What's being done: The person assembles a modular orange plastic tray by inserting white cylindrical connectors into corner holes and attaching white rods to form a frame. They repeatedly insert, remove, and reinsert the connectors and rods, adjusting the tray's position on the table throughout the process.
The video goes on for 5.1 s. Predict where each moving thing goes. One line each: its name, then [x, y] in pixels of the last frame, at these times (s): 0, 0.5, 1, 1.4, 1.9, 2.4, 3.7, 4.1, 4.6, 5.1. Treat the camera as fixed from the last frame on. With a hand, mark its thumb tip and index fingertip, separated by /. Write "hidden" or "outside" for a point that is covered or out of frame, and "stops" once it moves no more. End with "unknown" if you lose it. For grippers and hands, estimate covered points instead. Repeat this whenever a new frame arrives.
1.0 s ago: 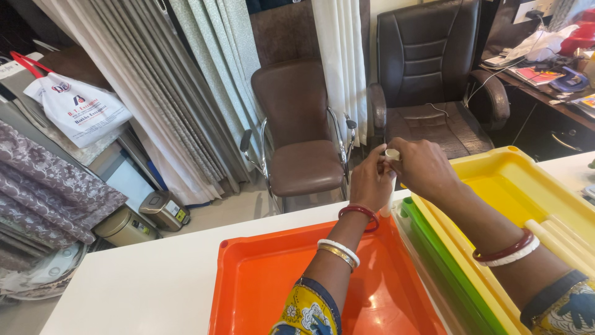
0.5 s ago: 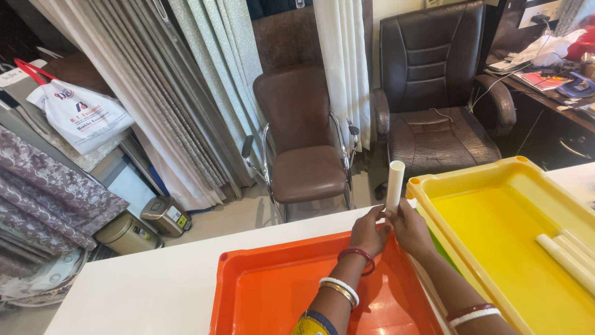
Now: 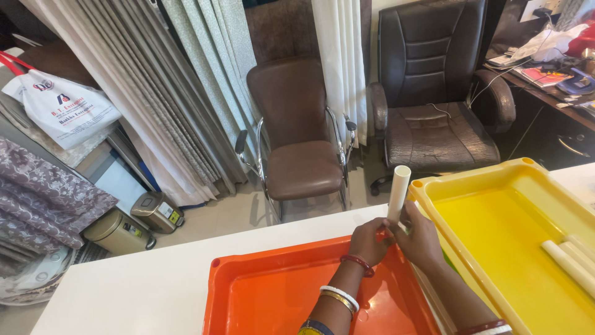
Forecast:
left hand: [394, 241]/[391, 228] [394, 240]/[387, 229] [395, 241]/[388, 231] [395, 241]/[388, 230] [395, 240]/[388, 230] [411, 257]/[374, 219] [413, 265]/[373, 221] stops
right hand: [388, 220]/[401, 211] [385, 212]/[403, 204] [386, 209]/[405, 202] [386, 209]/[403, 204] [388, 206]/[397, 197] [390, 201]/[397, 189] [390, 198]/[401, 191] [391, 204]/[394, 186] [390, 204]/[403, 196] [390, 202]/[399, 192]

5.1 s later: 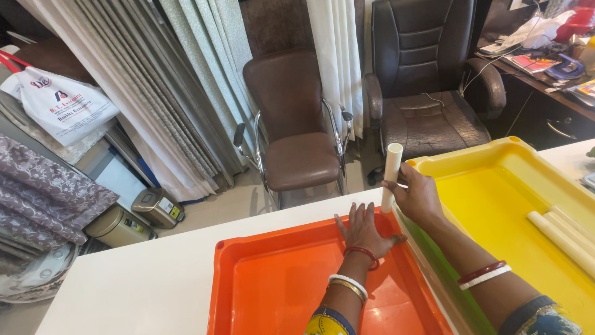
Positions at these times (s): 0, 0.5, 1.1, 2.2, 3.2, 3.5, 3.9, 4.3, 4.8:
left hand: [407, 241]/[368, 203] [407, 241]/[369, 204] [406, 240]/[368, 206] [429, 268]/[383, 236] [430, 267]/[383, 239] [429, 269]/[378, 226] [424, 267]/[370, 215] stops
right hand: [384, 183]/[393, 174] [386, 191]/[389, 177] [382, 190]/[394, 183] [380, 183]/[389, 167] [382, 187]/[393, 180] [382, 184]/[394, 173] [385, 180]/[397, 175] [379, 180]/[397, 179] [473, 183]/[483, 175]

